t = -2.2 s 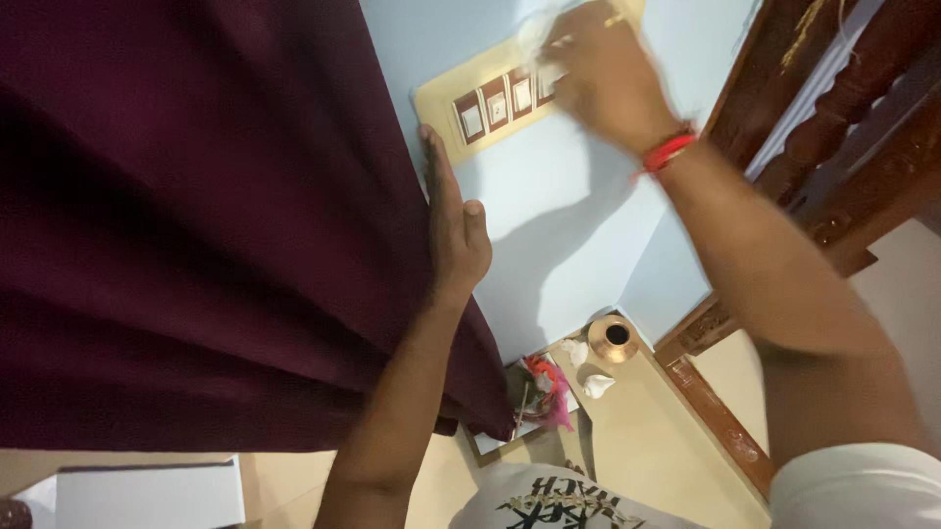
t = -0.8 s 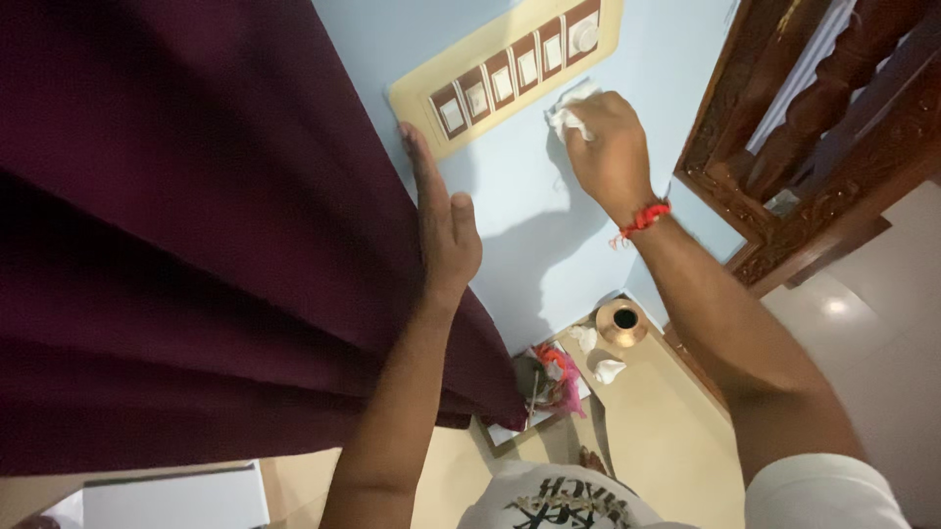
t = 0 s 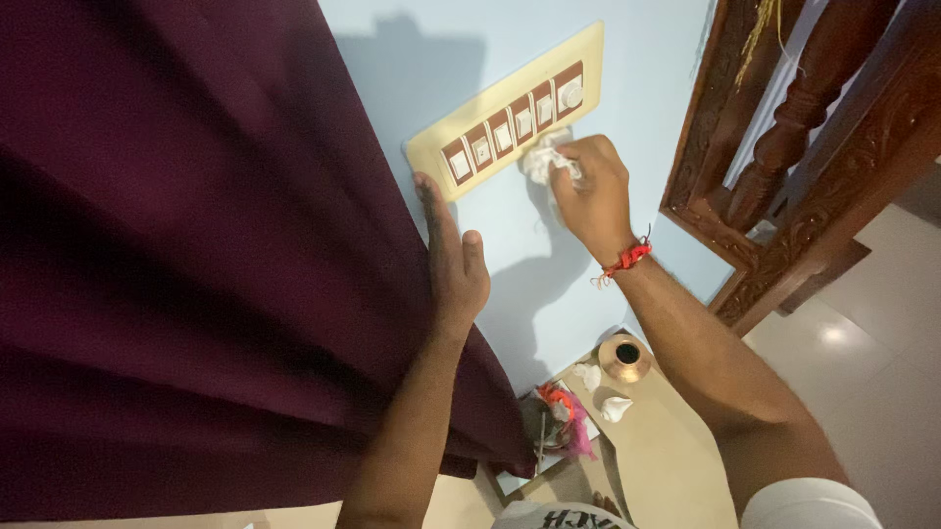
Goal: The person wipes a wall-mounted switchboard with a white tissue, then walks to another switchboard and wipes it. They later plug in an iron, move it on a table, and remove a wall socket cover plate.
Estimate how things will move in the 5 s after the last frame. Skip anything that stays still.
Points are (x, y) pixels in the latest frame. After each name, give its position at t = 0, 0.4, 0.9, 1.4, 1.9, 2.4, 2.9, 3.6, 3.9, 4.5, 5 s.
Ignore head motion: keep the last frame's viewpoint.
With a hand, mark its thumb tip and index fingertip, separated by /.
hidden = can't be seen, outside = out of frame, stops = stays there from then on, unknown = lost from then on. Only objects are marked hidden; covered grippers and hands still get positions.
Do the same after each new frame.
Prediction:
crumpled white tissue: (547, 159) (516, 154) (532, 178) (502, 166) (538, 123) (491, 102) (561, 198) (485, 260) (487, 249) (491, 241) (492, 239)
left hand: (472, 230)/(425, 181) (467, 231)/(425, 181) (470, 228)/(426, 181) (473, 232)/(427, 180) (471, 230)/(426, 181) (459, 240)/(417, 184) (492, 231)/(424, 181) (485, 268)/(464, 224) (483, 259)/(455, 208) (485, 254)/(467, 202) (487, 252)/(464, 200)
right hand: (559, 167)/(560, 155) (530, 162)/(526, 147) (545, 173)/(540, 137) (518, 167)/(515, 148) (549, 126)/(551, 116) (507, 147)/(491, 135) (565, 183)/(567, 173) (537, 181)/(570, 117) (552, 179)/(558, 119) (566, 111)/(584, 90) (565, 105)/(581, 94)

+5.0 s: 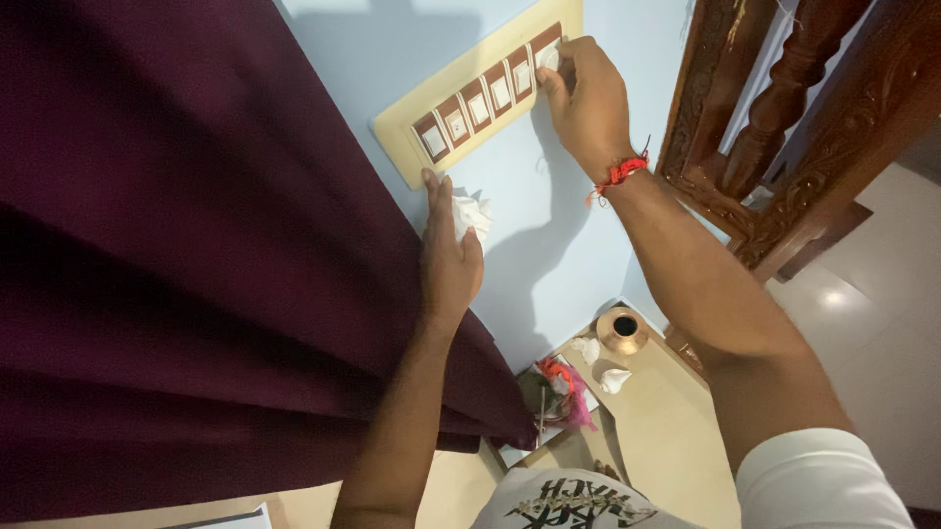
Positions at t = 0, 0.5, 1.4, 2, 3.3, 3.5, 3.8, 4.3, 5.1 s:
crumpled white tissue: (472, 217) (473, 219) (476, 215) (503, 200) stops
left hand: (468, 231)/(442, 177) (468, 231)/(442, 176) (467, 230)/(451, 171) (492, 215)/(493, 159) stops

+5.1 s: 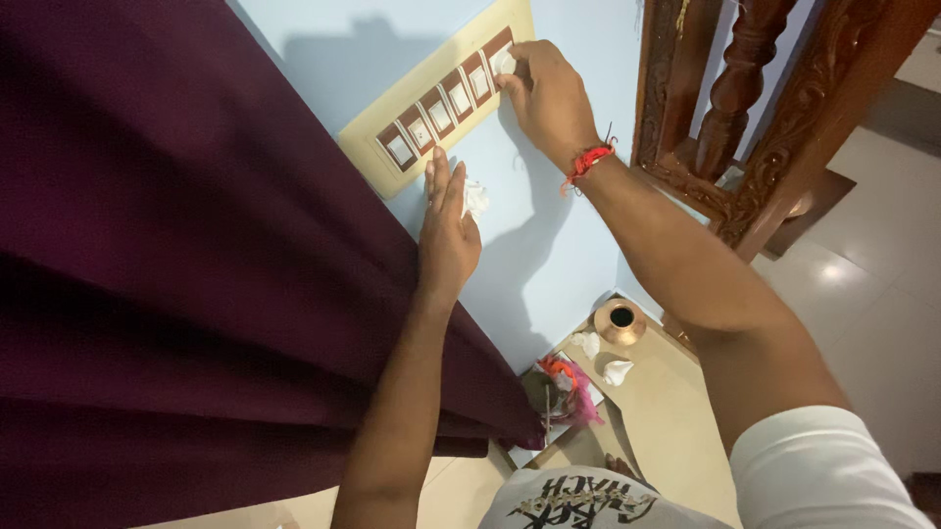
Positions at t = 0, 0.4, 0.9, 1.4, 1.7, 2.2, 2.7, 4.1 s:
crumpled white tissue: (473, 198) (476, 200) (474, 199) (493, 188) stops
left hand: (461, 214)/(461, 164) (463, 215)/(461, 166) (464, 217)/(461, 167) (476, 200)/(490, 154) (476, 190)/(493, 144) stops
right hand: (503, 79)/(516, 55) (507, 83)/(512, 52) (506, 82)/(518, 58) (503, 77)/(520, 57) (512, 82)/(514, 56) (509, 78)/(522, 70) stops

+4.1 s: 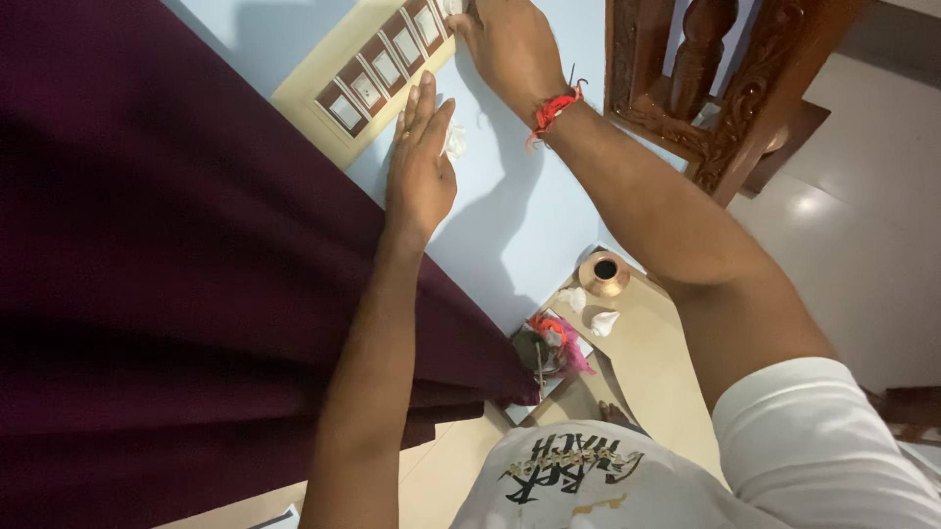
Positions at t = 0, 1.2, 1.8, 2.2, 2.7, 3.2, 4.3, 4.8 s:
crumpled white tissue: (454, 143) (410, 171) (413, 176) (414, 177) (393, 200) stops
left hand: (433, 151)/(449, 101) (395, 173)/(387, 127) (398, 175)/(392, 131) (399, 176)/(395, 131) (374, 201)/(366, 161) (375, 203)/(377, 169) (375, 203)/(382, 169) (375, 200)/(385, 167)
right hand: (450, 19)/(473, 12) (416, 134)/(420, 52) (417, 126)/(418, 42) (420, 123)/(414, 37) (410, 149)/(404, 75) (412, 152)/(405, 74) (392, 156)/(380, 83) (390, 153)/(370, 81)

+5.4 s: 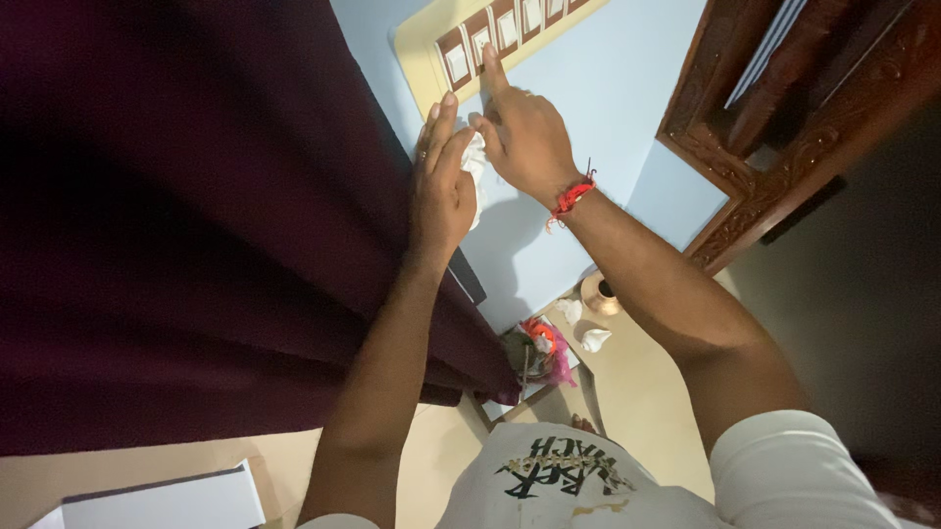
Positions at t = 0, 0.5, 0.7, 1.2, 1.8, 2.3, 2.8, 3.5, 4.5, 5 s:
crumpled white tissue: (475, 168) (475, 168) (476, 174) (472, 173) (469, 169) (473, 175) (478, 176) (538, 224) (526, 339) (648, 439)
left hand: (451, 164)/(470, 128) (453, 163)/(469, 131) (451, 162)/(468, 123) (470, 162)/(474, 129) (468, 162)/(476, 145) (455, 161)/(472, 126) (454, 166)/(474, 129) (527, 199)/(518, 175) (515, 339)/(528, 320) (635, 451)/(656, 431)
right hand: (477, 123)/(496, 47) (485, 118)/(490, 49) (491, 130)/(466, 61) (480, 126)/(464, 61) (478, 145)/(463, 72) (489, 140)/(468, 68) (493, 135)/(490, 59) (546, 217)/(539, 182) (543, 336)/(535, 324) (651, 453)/(658, 446)

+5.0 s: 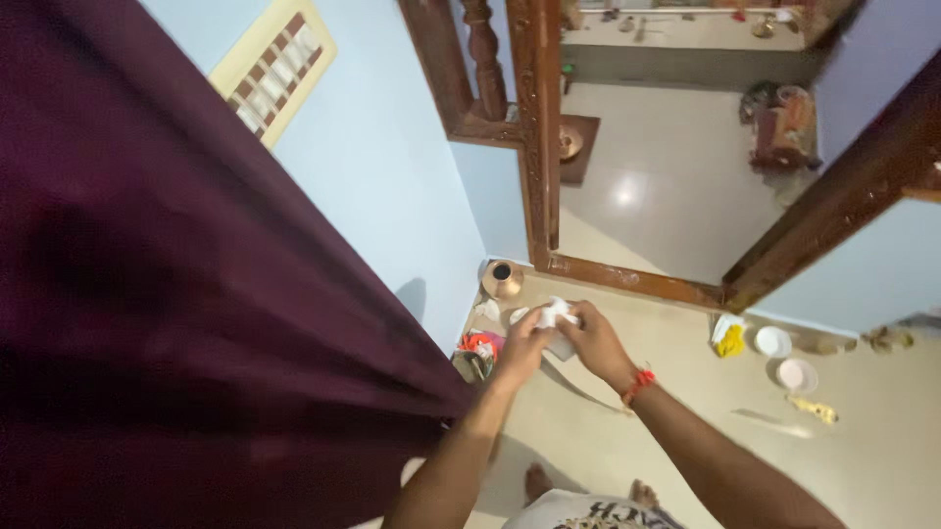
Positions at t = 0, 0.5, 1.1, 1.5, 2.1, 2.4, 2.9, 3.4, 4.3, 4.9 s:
crumpled white tissue: (554, 314) (553, 326) (416, 305) (399, 251) (392, 213) (418, 219) (522, 277) (776, 355) outside outside
left hand: (553, 330)/(558, 308) (545, 326)/(543, 318) (413, 304)/(389, 277) (395, 250)/(366, 230) (386, 213)/(357, 201) (406, 220)/(392, 215) (487, 291)/(485, 282) (719, 341)/(713, 324) outside outside
right hand: (558, 319)/(563, 314) (573, 321)/(565, 312) (396, 243)/(393, 190) (331, 150)/(321, 86) (351, 135)/(331, 92) (425, 229)/(410, 198) (527, 277)/(525, 273) (790, 349)/(797, 348) outside outside

